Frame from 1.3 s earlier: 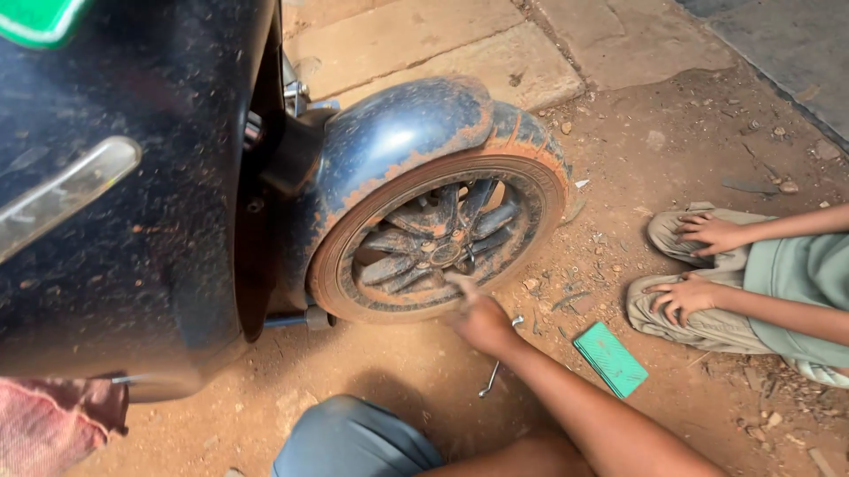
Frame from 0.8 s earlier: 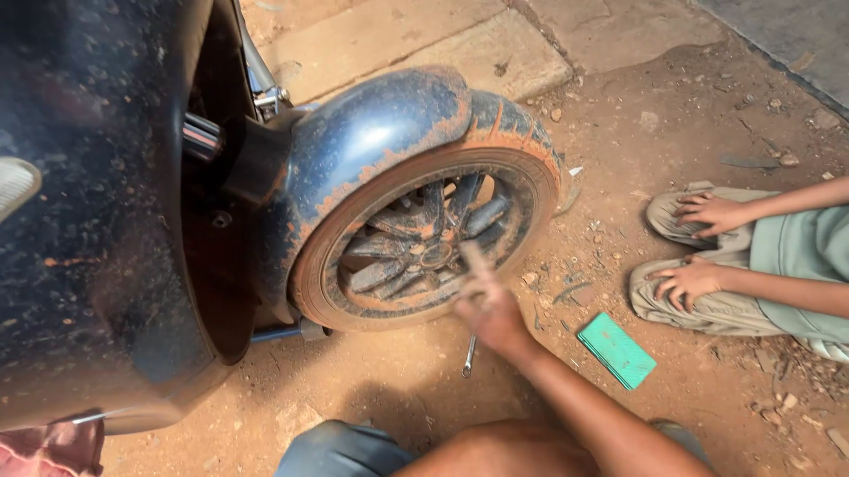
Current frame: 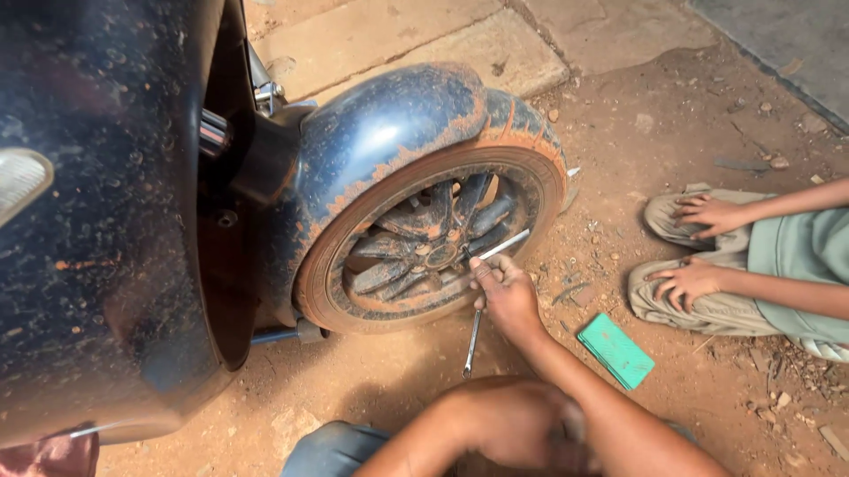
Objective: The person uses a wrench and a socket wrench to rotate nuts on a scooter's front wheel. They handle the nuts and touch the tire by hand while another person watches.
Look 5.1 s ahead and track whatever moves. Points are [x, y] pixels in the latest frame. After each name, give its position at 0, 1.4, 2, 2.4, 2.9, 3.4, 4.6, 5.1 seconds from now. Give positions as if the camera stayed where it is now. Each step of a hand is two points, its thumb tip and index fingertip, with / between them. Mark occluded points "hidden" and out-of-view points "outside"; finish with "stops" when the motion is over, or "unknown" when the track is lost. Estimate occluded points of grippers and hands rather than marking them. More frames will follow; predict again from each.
silver L-shaped hex wrench: [501, 246] [468, 232] [456, 248] [448, 258] [455, 257] [444, 272] [449, 272] [455, 260]
metal wheel bolt: [434, 231] [433, 246] [433, 242] [436, 240] [436, 248] [437, 250] [433, 252] [416, 250]
left hand: [584, 455]/[575, 447] [428, 258]/[439, 263] [478, 363]/[473, 360] [527, 451]/[483, 437] outside outside [542, 445]/[504, 432] [430, 257]/[413, 250]
right hand: [478, 264]/[478, 269] [442, 240]/[443, 250] [425, 265]/[416, 250] [453, 274]/[455, 261] [446, 286]/[453, 243] [449, 300]/[459, 252] [444, 261]/[452, 276] [468, 248]/[477, 256]

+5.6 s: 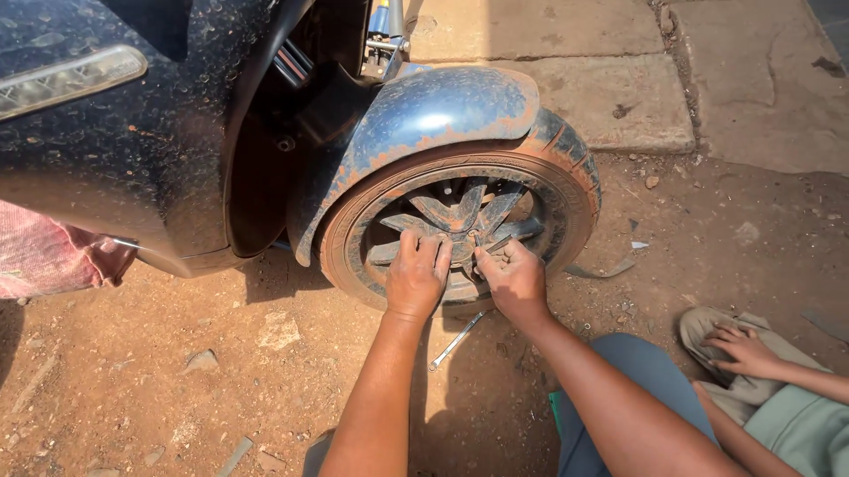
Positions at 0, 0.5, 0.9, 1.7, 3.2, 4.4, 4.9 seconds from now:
silver L-shaped hex wrench: [478, 254] [472, 251] [454, 241] [466, 265] [499, 255] [524, 237] [505, 245]
left hand: [450, 247]/[439, 242] [449, 251]/[442, 245] [451, 255]/[441, 251] [389, 305]/[386, 308] [387, 331]/[392, 336] [427, 278]/[424, 279] [452, 252]/[444, 250]
right hand: [479, 253]/[485, 256] [476, 242]/[482, 258] [470, 253]/[472, 240] [476, 250]/[489, 262] [473, 272]/[500, 234] [497, 245]/[497, 251] [489, 244]/[495, 236]

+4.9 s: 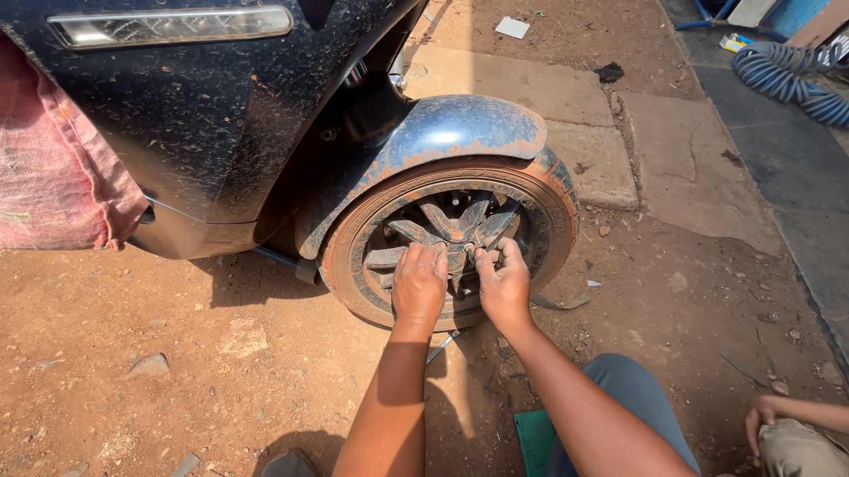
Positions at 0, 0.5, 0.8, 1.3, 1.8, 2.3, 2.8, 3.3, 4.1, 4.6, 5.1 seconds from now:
right hand: [480, 251]/[485, 245] [493, 248]/[491, 250] [466, 249]/[479, 242] [468, 252]/[476, 248] [464, 248]/[476, 250] stops

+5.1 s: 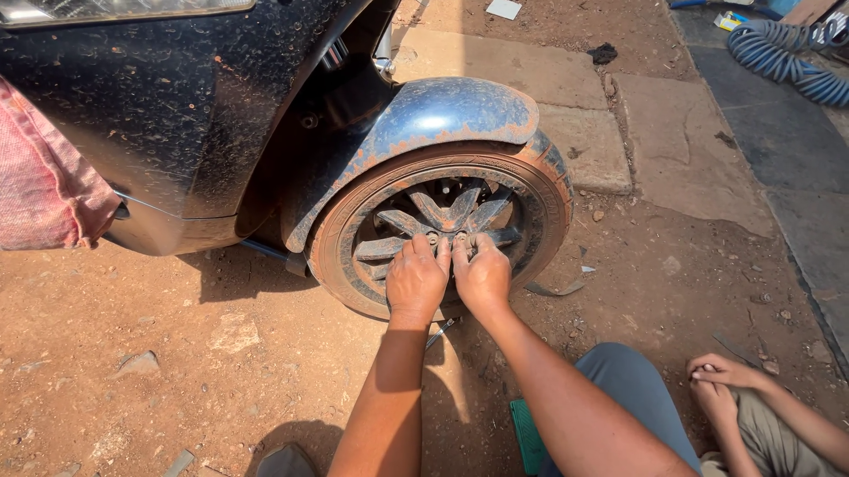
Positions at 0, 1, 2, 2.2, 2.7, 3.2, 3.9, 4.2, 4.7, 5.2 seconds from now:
left hand: [445, 242]/[423, 249] [443, 242]/[423, 249] [441, 239]/[427, 247] [438, 238]/[426, 250] [438, 241]/[423, 245] [442, 238]/[424, 248] [441, 240]/[423, 248] [441, 239]/[424, 250] [429, 234]/[443, 241] [424, 238]/[445, 248]
right hand: [456, 241]/[466, 247] [455, 237]/[463, 250] [458, 235]/[467, 245] [457, 234]/[464, 253] [458, 231]/[461, 251] [459, 235]/[462, 253] [462, 232]/[457, 256] [463, 231]/[457, 252] [470, 231]/[458, 242] [460, 235]/[454, 246]

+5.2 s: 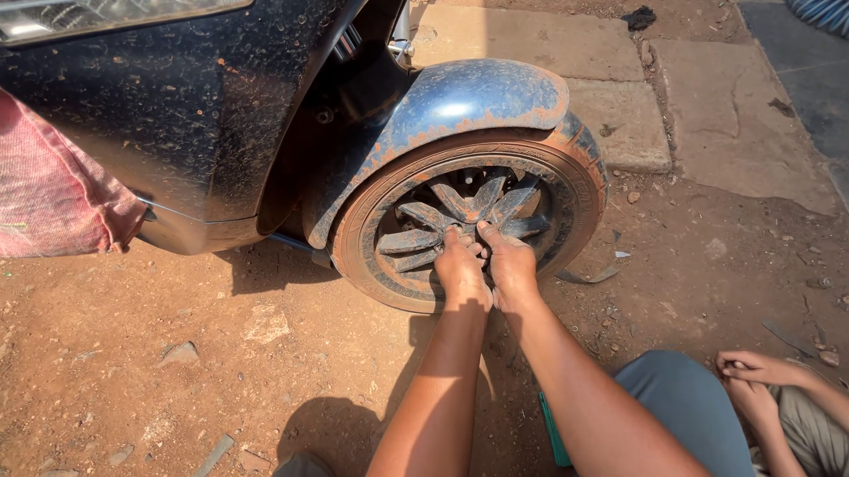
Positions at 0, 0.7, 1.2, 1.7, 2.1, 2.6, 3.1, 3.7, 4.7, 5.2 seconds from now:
metal wheel bolt: [483, 227] [542, 249] [568, 360] [540, 335] [526, 326] [506, 311] [487, 308] stops
left hand: [450, 230]/[472, 240] [454, 247]/[477, 254] [441, 232]/[452, 241] [443, 235]/[462, 244] [444, 237]/[460, 248] [437, 236]/[462, 240] [443, 235]/[457, 242] [407, 261]/[421, 281] [424, 254]/[430, 254] [426, 255]/[434, 257]
right hand: [486, 227]/[480, 238] [512, 277]/[518, 292] [556, 437]/[557, 451] [545, 433]/[559, 438] [541, 431]/[551, 437] [540, 420]/[563, 432] [540, 423]/[554, 432] [452, 237]/[447, 258] [453, 238]/[465, 237] [450, 245]/[459, 250]

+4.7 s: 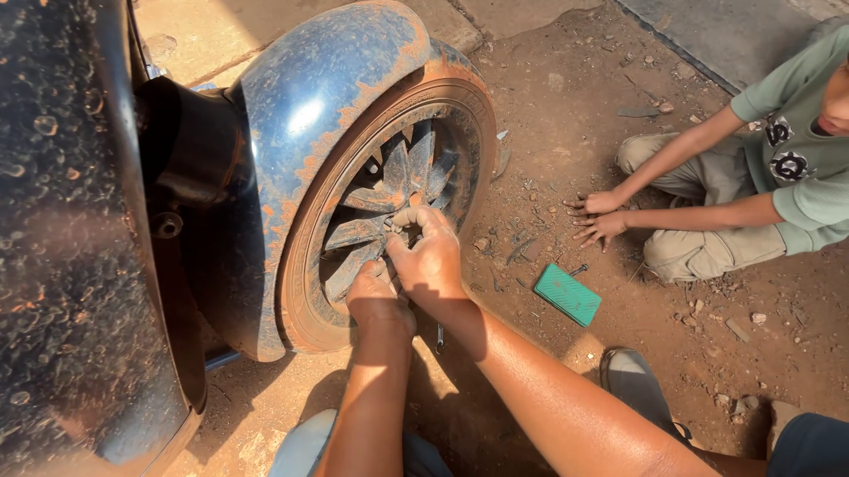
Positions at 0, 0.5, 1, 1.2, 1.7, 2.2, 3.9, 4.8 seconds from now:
silver L-shaped hex wrench: hidden hidden hidden hidden hidden [448, 298] [385, 268] [411, 260]
metal wheel bolt: [394, 228] [392, 223] [563, 296] [562, 298] [569, 297] [574, 311] hidden hidden
left hand: [370, 264]/[372, 259] [371, 264]/[378, 259] [372, 258]/[376, 256] [374, 255]/[380, 255] [369, 256]/[377, 259] [378, 255]/[386, 256] [510, 352]/[502, 327] [493, 380]/[498, 353]
right hand: [393, 226]/[403, 216] [393, 235]/[403, 232] [554, 304]/[563, 300] [554, 310]/[566, 300] [556, 307]/[560, 303] [447, 277]/[434, 273] [386, 289]/[376, 270] [393, 251]/[396, 245]

